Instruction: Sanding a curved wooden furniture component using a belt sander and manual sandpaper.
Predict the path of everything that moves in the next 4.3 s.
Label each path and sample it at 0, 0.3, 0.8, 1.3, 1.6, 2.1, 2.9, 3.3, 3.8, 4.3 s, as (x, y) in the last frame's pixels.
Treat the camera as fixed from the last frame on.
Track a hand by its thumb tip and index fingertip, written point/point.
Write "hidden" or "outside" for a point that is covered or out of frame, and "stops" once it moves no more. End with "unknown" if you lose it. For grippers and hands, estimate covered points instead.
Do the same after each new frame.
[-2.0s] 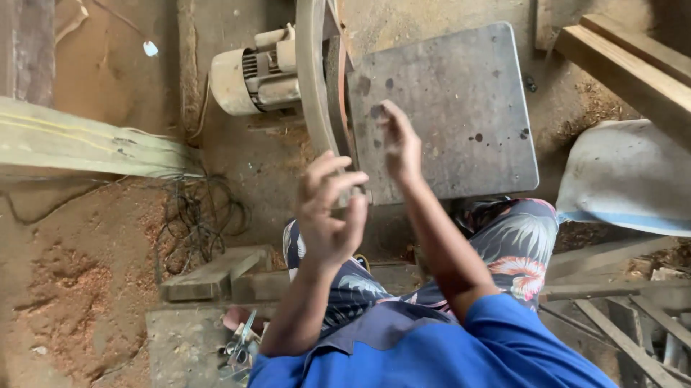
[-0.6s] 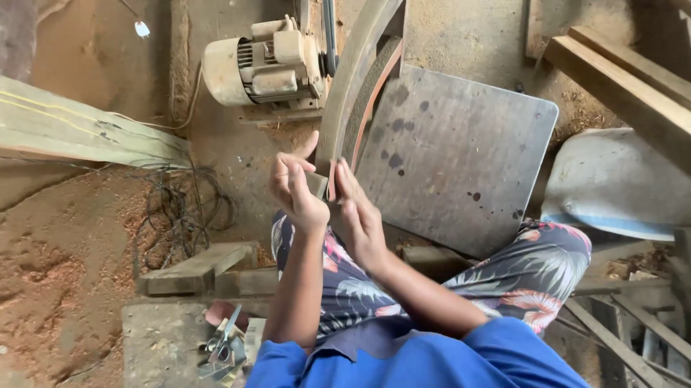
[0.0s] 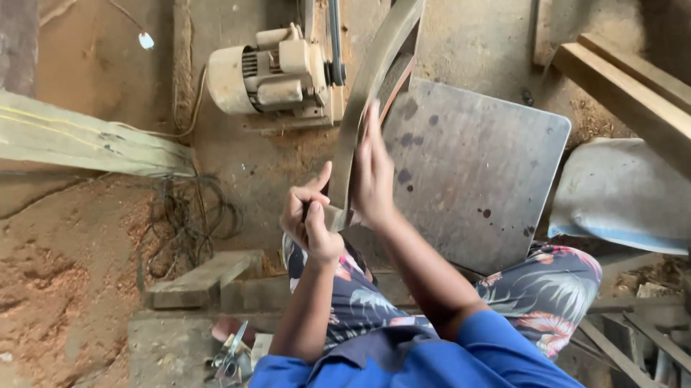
small piece of sandpaper: (368, 116) (352, 175) (363, 157) (370, 123) (362, 157) (351, 184) (389, 70) (399, 46) (389, 67) (385, 64)
left hand: (317, 204)/(326, 213) (314, 209)/(327, 213) (314, 212)/(328, 218) (313, 212)/(327, 218) (317, 210)/(331, 218) (316, 189)/(324, 207) (318, 212)/(328, 215) stops
right hand: (366, 141)/(371, 105) (353, 195)/(354, 165) (357, 174)/(368, 149) (364, 142)/(366, 117) (357, 179)/(360, 154) (351, 210)/(349, 185) (385, 92)/(389, 69) (390, 65)/(397, 42) (381, 91)/(389, 66) (378, 85)/(384, 59)

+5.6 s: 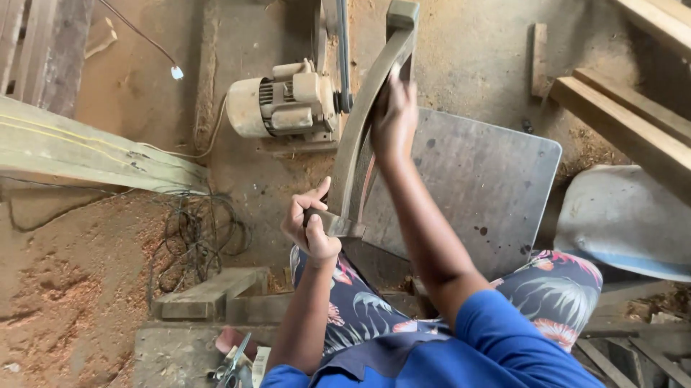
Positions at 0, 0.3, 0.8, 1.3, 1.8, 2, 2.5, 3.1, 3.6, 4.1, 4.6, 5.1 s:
small piece of sandpaper: (395, 72) (353, 167) (351, 169) (352, 174) (347, 200) (359, 143) (358, 154) (350, 189) (352, 157) (344, 192) (343, 191) (351, 148)
left hand: (317, 216)/(326, 217) (316, 210)/(326, 211) (317, 210)/(326, 211) (318, 212)/(327, 212) (316, 211)/(327, 211) (316, 208)/(327, 208) (312, 209)/(323, 209) stops
right hand: (378, 93)/(382, 77) (354, 205)/(351, 164) (353, 210)/(349, 167) (354, 206)/(350, 173) (354, 229)/(346, 198) (359, 173)/(356, 142) (353, 184)/(355, 150) (350, 227)/(347, 182) (350, 195)/(352, 154) (344, 233)/(343, 190) (344, 233)/(340, 189) (352, 189)/(352, 146)

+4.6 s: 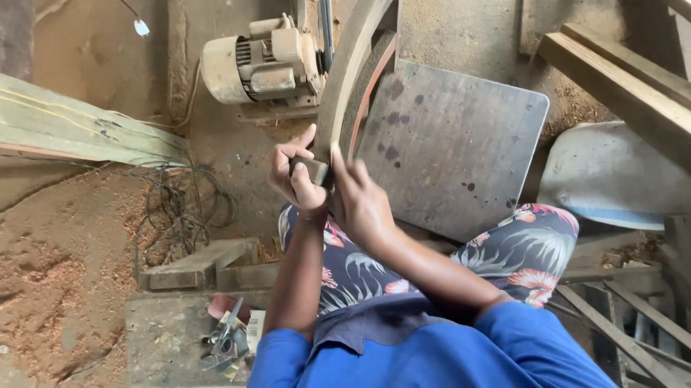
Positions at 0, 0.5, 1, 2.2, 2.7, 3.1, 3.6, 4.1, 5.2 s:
wooden chair with curved backrest: (344, 71) (340, 75) (339, 71) (348, 71) (346, 66) (344, 71) (345, 68) (347, 67) (352, 48)
small piece of sandpaper: (335, 149) (341, 104) (341, 120) (351, 115) (346, 103) (345, 101) (342, 121) (382, 12) (355, 59)
right hand: (337, 194)/(332, 147) (344, 150)/(343, 100) (343, 160)/(340, 117) (350, 159)/(349, 112) (347, 147)/(345, 103) (349, 143)/(347, 97) (344, 163)/(337, 119) (377, 39)/(382, 1) (351, 97)/(358, 51)

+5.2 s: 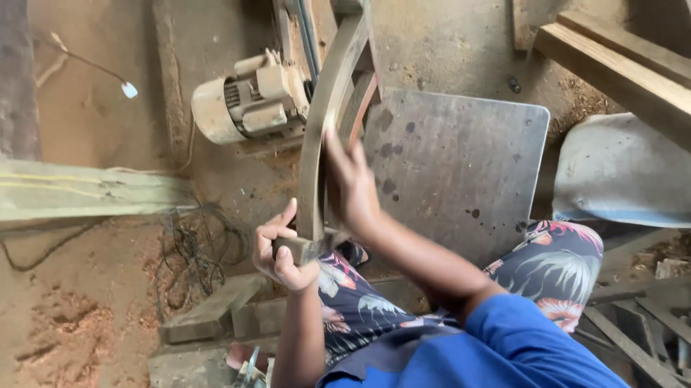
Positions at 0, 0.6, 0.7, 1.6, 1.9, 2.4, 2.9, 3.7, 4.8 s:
wooden chair with curved backrest: (322, 119) (325, 126) (325, 127) (319, 126) (320, 125) (319, 129) (326, 134) (329, 128) (328, 123)
small piece of sandpaper: (328, 125) (328, 155) (335, 126) (338, 92) (359, 33) (366, 37) (363, 68) (379, 36) (348, 97)
right hand: (329, 159)/(329, 119) (329, 190)/(325, 156) (330, 150)/(345, 113) (335, 121)/(336, 89) (357, 66)/(354, 31) (357, 60)/(366, 32) (361, 77)/(346, 70) (374, 52)/(373, 31) (346, 139)/(345, 98)

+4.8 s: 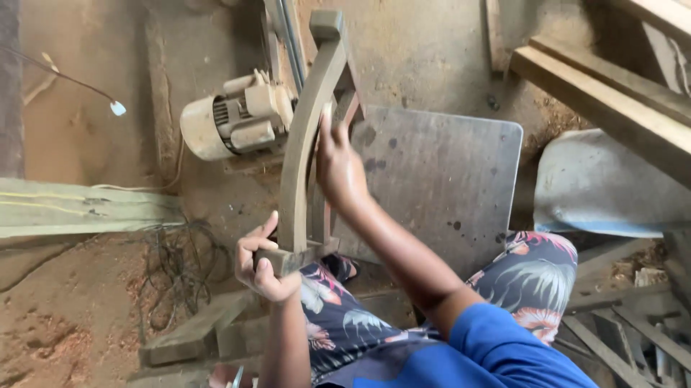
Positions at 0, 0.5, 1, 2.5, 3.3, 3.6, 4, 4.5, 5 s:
wooden chair with curved backrest: (303, 135) (304, 141) (301, 138) (304, 137) (301, 144) (300, 145) (301, 146) (298, 145) (294, 155)
small piece of sandpaper: (327, 110) (330, 124) (335, 93) (328, 116) (318, 52) (288, 206) (316, 194) (304, 169) (293, 127)
left hand: (264, 260)/(279, 254) (269, 258)/(286, 251) (274, 257)/(285, 244) (272, 257)/(288, 246) (276, 255)/(290, 242) (268, 259)/(288, 242) (275, 255)/(290, 239) (274, 253)/(285, 235) (270, 254)/(280, 235)
right hand: (326, 150)/(324, 111) (331, 162)/(325, 123) (351, 124)/(339, 88) (330, 158)/(326, 117) (337, 72)/(318, 53) (327, 191)/(272, 218) (333, 213)/(301, 197) (323, 188)/(317, 185) (320, 149)/(293, 130)

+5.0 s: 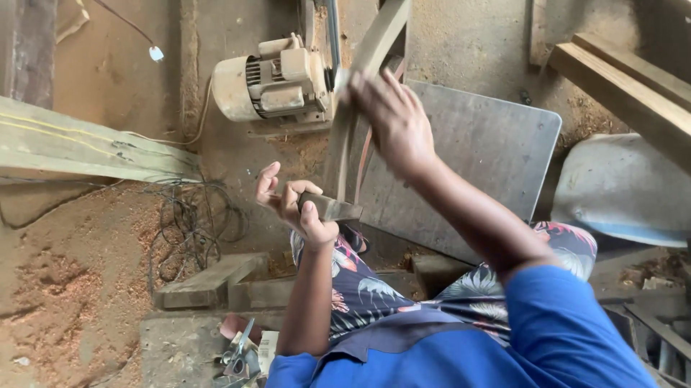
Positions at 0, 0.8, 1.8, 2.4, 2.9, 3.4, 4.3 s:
wooden chair with curved backrest: (348, 108) (364, 87) (360, 87) (367, 84) (365, 87) stops
small piece of sandpaper: (345, 82) (356, 131) (384, 54) outside outside (396, 35) (377, 81)
left hand: (313, 205)/(319, 192) (317, 206)/(322, 200) (315, 208)/(325, 200) (319, 205)/(327, 197) (315, 205)/(324, 199) (319, 208)/(326, 203) (320, 209)/(328, 208)
right hand: (368, 110)/(346, 84) (360, 179)/(358, 132) (389, 97)/(389, 53) (415, 31)/outside (415, 29)/outside (392, 87)/(402, 36) (374, 133)/(378, 79)

